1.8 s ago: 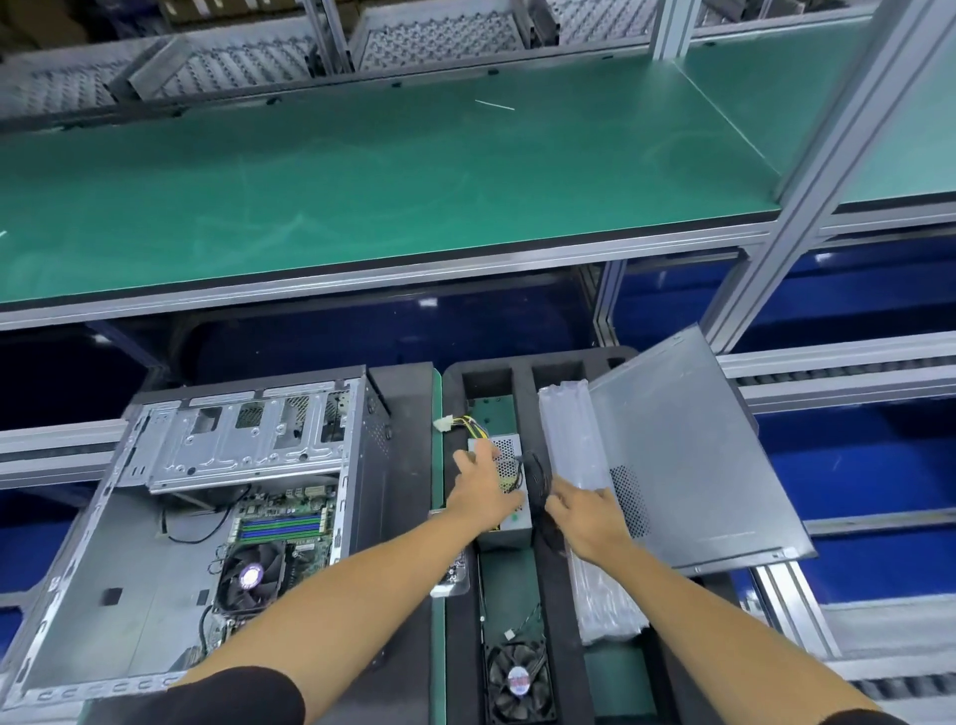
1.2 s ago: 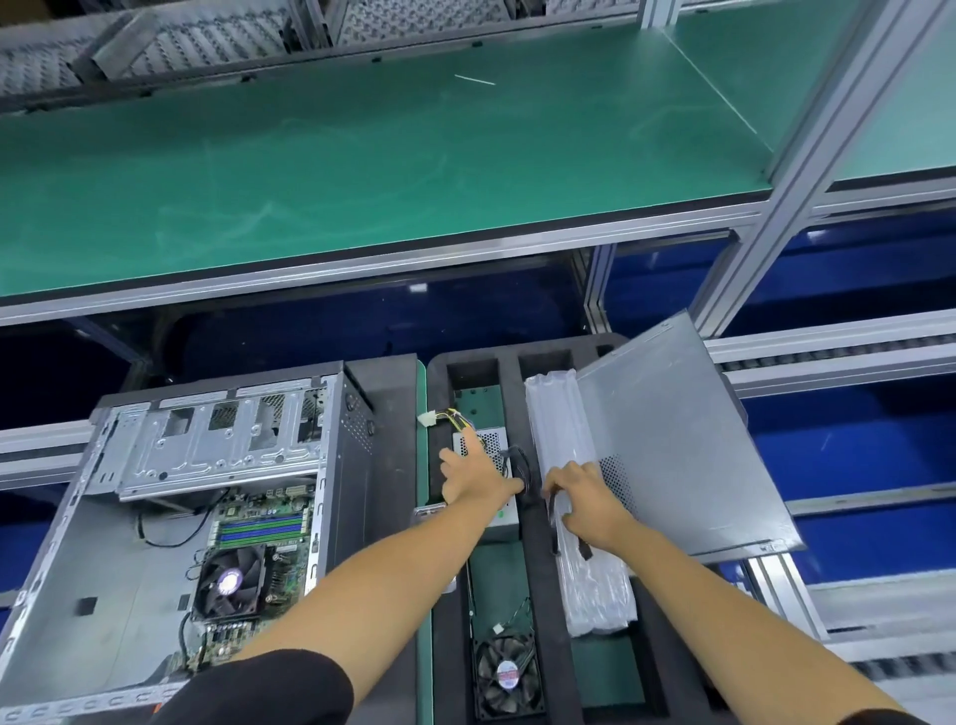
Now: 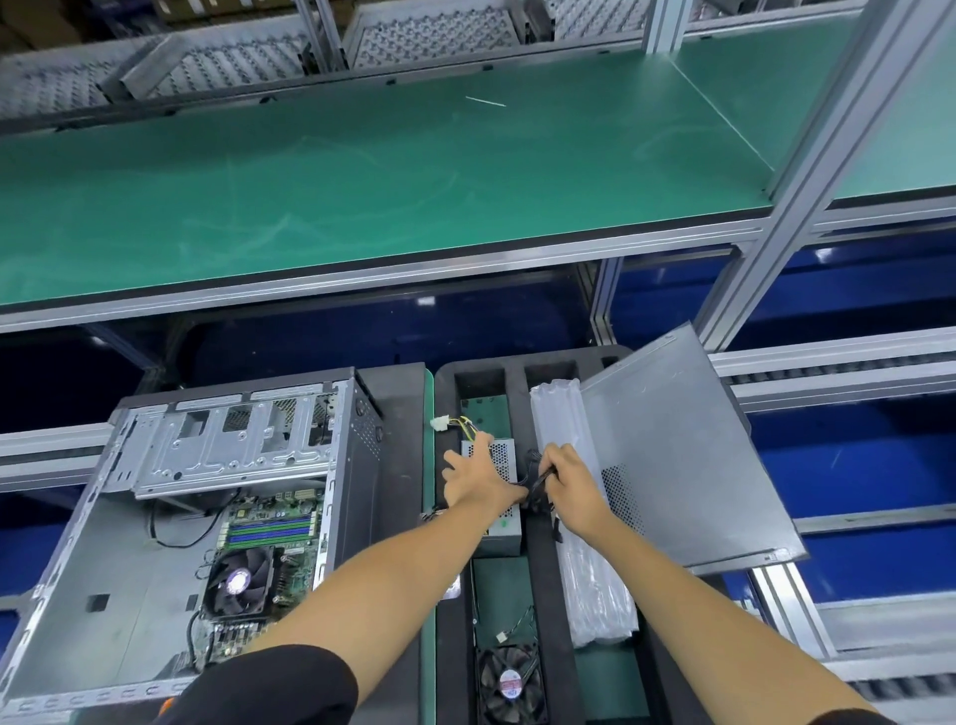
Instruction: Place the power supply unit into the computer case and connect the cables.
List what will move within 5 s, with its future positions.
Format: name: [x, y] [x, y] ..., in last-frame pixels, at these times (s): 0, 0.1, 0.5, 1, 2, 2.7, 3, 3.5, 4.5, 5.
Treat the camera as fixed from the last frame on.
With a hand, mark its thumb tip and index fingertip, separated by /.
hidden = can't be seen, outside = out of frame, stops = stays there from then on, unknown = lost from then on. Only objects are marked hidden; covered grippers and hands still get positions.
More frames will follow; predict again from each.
gray metal power supply unit with wires: [494, 490] [494, 491] [492, 495] [492, 495] [492, 495] [494, 495] [497, 490] [497, 475] [375, 417] [147, 562]
bundle of black cables: [539, 486] [539, 486] [532, 487] [531, 484] [547, 479] [560, 492] [556, 495] [553, 499] [506, 557] [506, 557]
left hand: [527, 491]/[495, 445] [526, 493]/[497, 447] [462, 514]/[456, 471] [462, 510]/[462, 499] [540, 485]/[536, 483] [504, 479]/[462, 435] [537, 500]/[474, 440] [529, 475]/[487, 414] [392, 419]/[312, 336] [118, 497]/[79, 415]
right hand: [561, 481]/[546, 480] [565, 482]/[549, 481] [556, 477]/[544, 477] [552, 474]/[543, 477] [551, 455]/[547, 439] [588, 490]/[567, 463] [562, 498]/[557, 468] [563, 502]/[553, 484] [488, 491]/[523, 432] [157, 619]/[147, 469]

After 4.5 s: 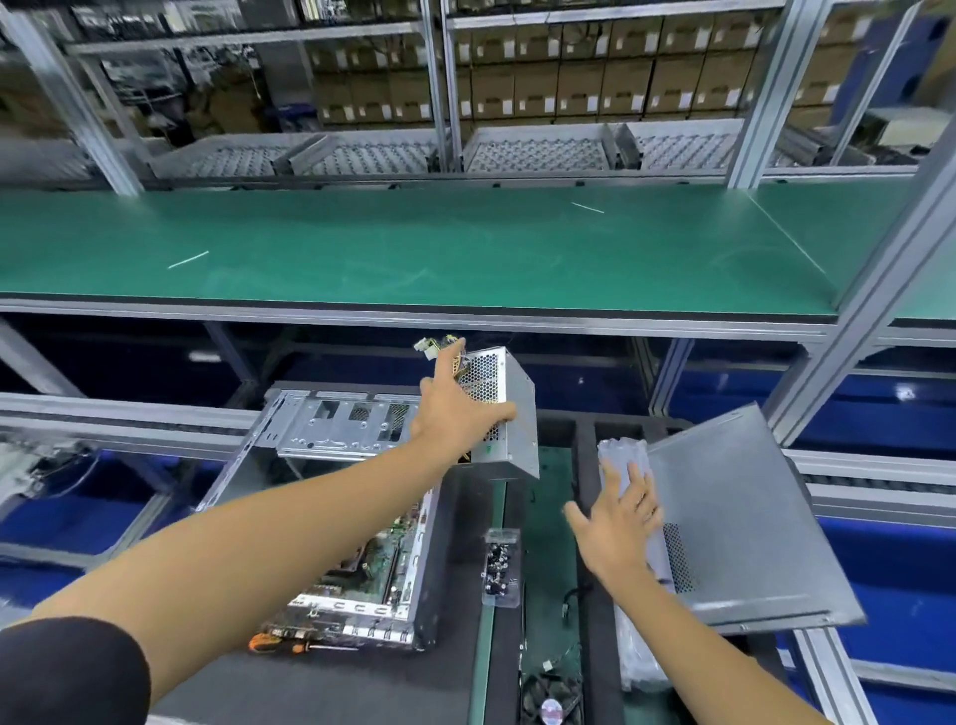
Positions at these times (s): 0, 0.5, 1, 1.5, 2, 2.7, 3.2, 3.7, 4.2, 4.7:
gray metal power supply unit with wires: [496, 413] [306, 487] [242, 490] [275, 487] [234, 499] [225, 502] [234, 519] [255, 513] [260, 518] [253, 528]
left hand: [514, 411]/[465, 343] [324, 423]/[294, 370] [197, 405]/[210, 422] [208, 481]/[250, 488] [218, 483]/[226, 435] [223, 484]/[220, 439] [247, 522]/[228, 471] [267, 530]/[248, 491] [277, 533]/[250, 499] [278, 513]/[280, 471]
right hand: [564, 505]/[600, 462] [312, 529]/[334, 414] [234, 502]/[262, 483] [318, 487]/[304, 491] [340, 470]/[340, 451] [329, 444]/[336, 444] [355, 458]/[338, 431] [349, 455]/[332, 437] [359, 450]/[324, 433] [369, 452]/[316, 442]

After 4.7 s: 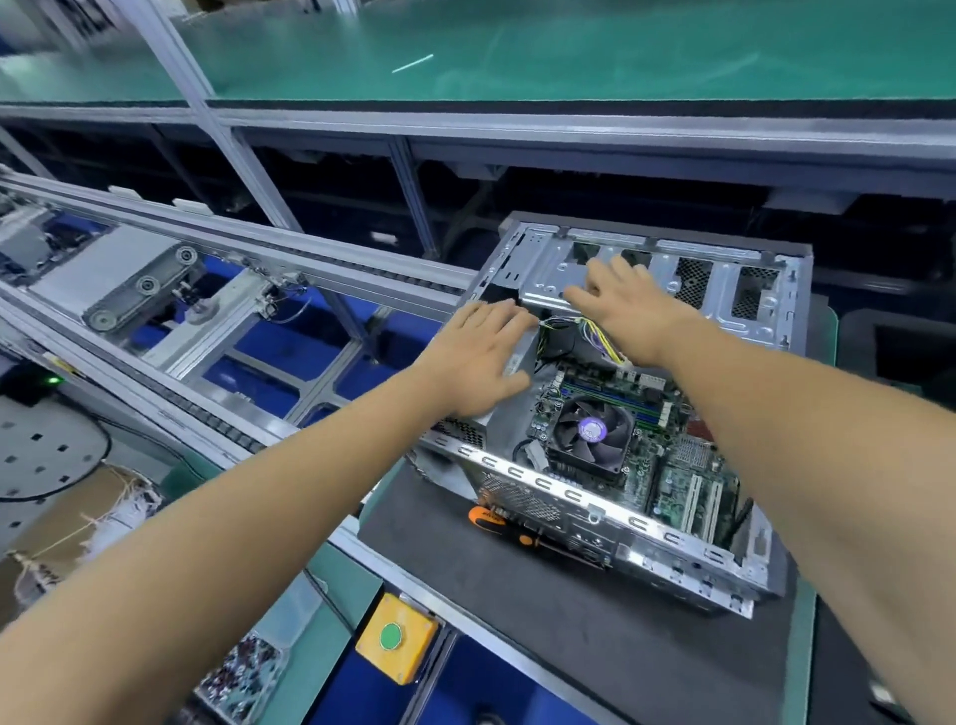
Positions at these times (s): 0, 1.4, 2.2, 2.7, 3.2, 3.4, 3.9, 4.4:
gray metal power supply unit with wires: [490, 381] [469, 357] [458, 378] [457, 388] [448, 393] [443, 394] [463, 371] [463, 371]
left hand: [525, 369]/[526, 318] [511, 363]/[460, 274] [519, 350]/[498, 340] [517, 340]/[492, 343] [521, 348]/[503, 340] [522, 350]/[520, 341] [537, 341]/[540, 323] [628, 358]/[598, 319]
right hand: [638, 319]/[573, 290] [623, 320]/[588, 290] [644, 322]/[591, 292] [624, 335]/[548, 290] [622, 358]/[577, 338] [629, 377]/[589, 361] [621, 348]/[594, 329] [654, 332]/[617, 306]

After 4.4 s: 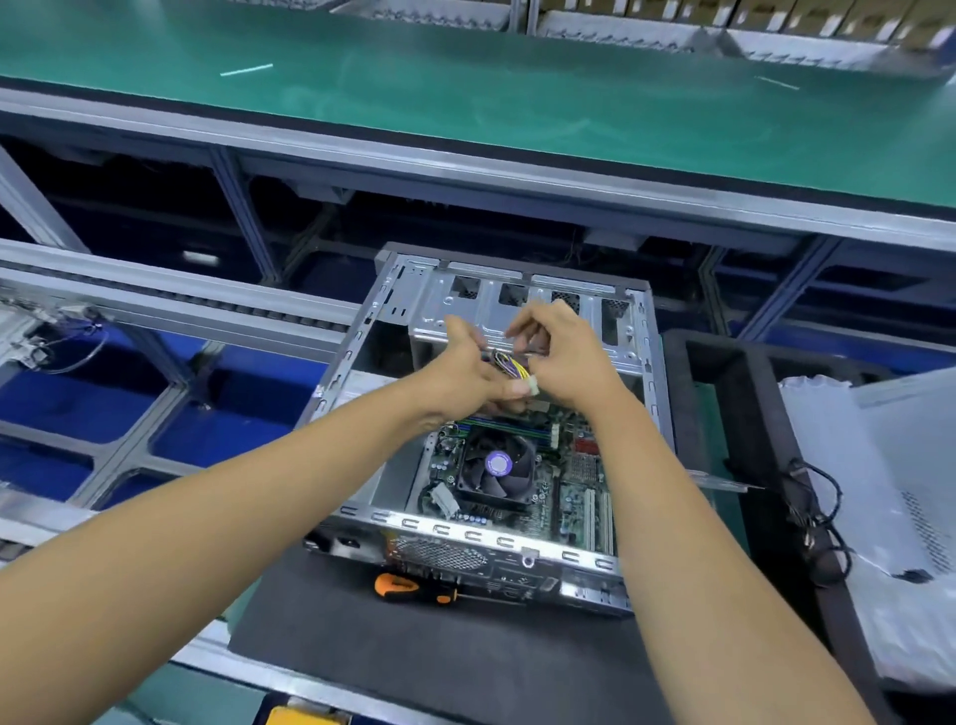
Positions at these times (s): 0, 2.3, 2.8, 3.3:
left hand: [530, 390]/[495, 353] [515, 388]/[513, 375] unknown
right hand: [544, 362]/[511, 340] [553, 338]/[524, 333] stops

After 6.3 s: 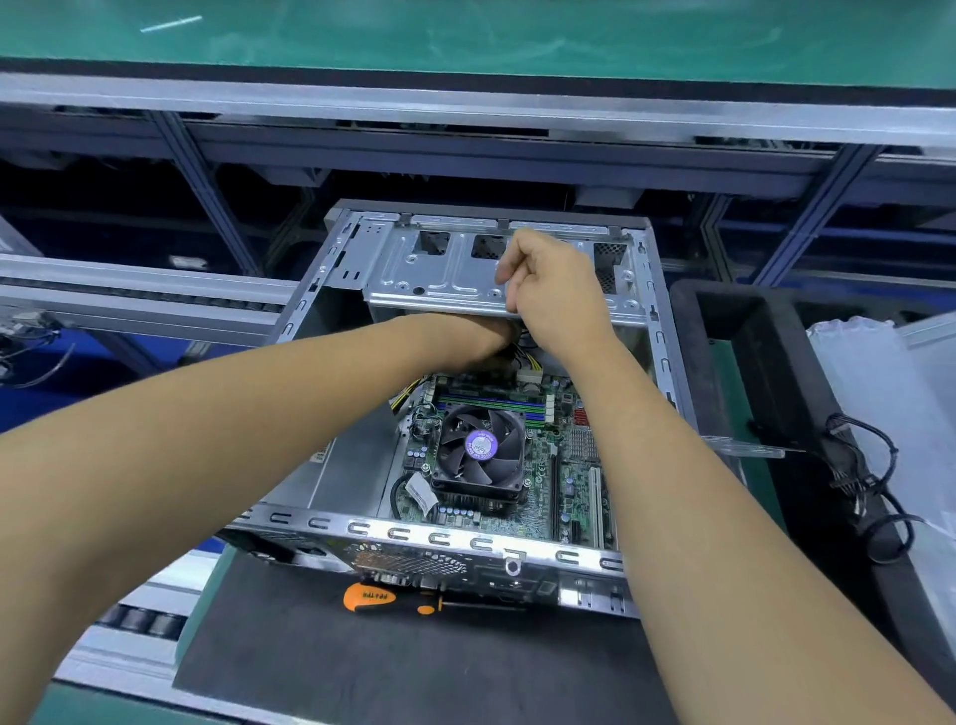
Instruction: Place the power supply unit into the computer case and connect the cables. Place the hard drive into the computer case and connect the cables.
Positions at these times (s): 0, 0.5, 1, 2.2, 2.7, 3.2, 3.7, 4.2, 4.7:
bundle of black cables: [866, 486] [866, 486] [866, 486] [866, 486] [866, 486] [949, 464] outside [932, 447] [862, 478]
right hand: [535, 285]/[503, 281] [532, 284]/[500, 283] [534, 282]/[508, 290] [836, 394]/[790, 372] [955, 591]/[933, 536] outside outside outside outside/[952, 513]

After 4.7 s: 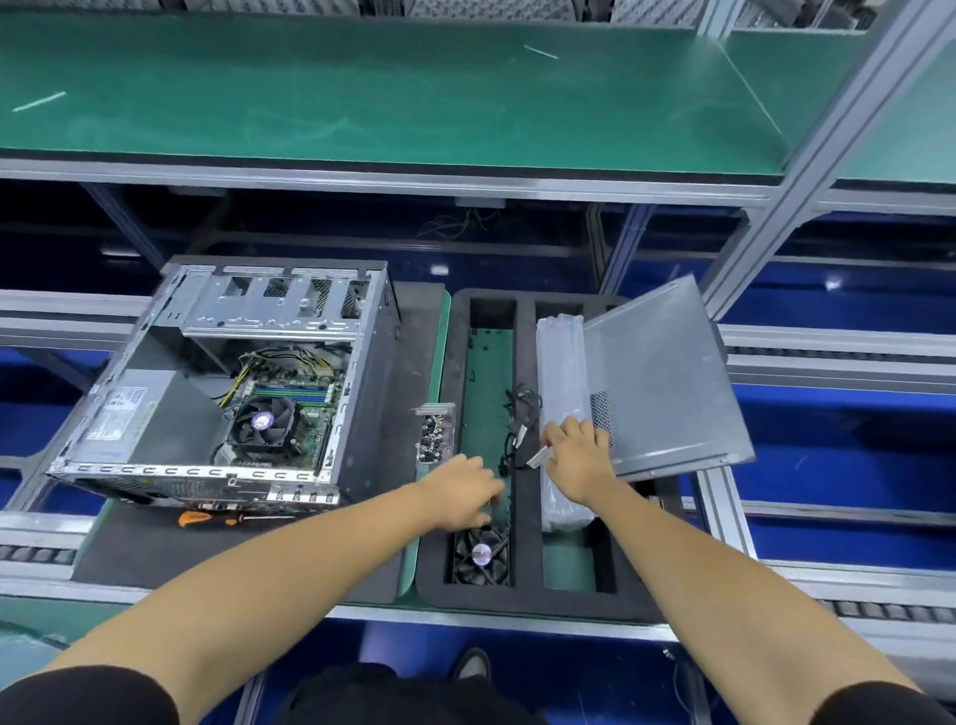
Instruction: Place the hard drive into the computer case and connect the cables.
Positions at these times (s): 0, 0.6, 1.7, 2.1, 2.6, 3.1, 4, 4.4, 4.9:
hard drive: hidden [654, 513] [398, 306] [238, 313] [228, 373] [276, 395] [303, 369] [291, 359] [281, 345]
left hand: [487, 512]/[491, 495] [544, 521]/[543, 512] [366, 325]/[359, 312] [228, 299]/[228, 309] [247, 349]/[239, 361] [269, 358]/[289, 373] [286, 335]/[300, 354] [270, 331]/[292, 347] [289, 332]/[281, 334]
right hand: [553, 451]/[548, 439] [647, 526]/[677, 513] [453, 310]/[459, 305] [303, 337]/[275, 343] [308, 356]/[275, 371] [298, 389]/[295, 390] [305, 413]/[325, 398] [278, 378]/[303, 367] [288, 348]/[283, 334]

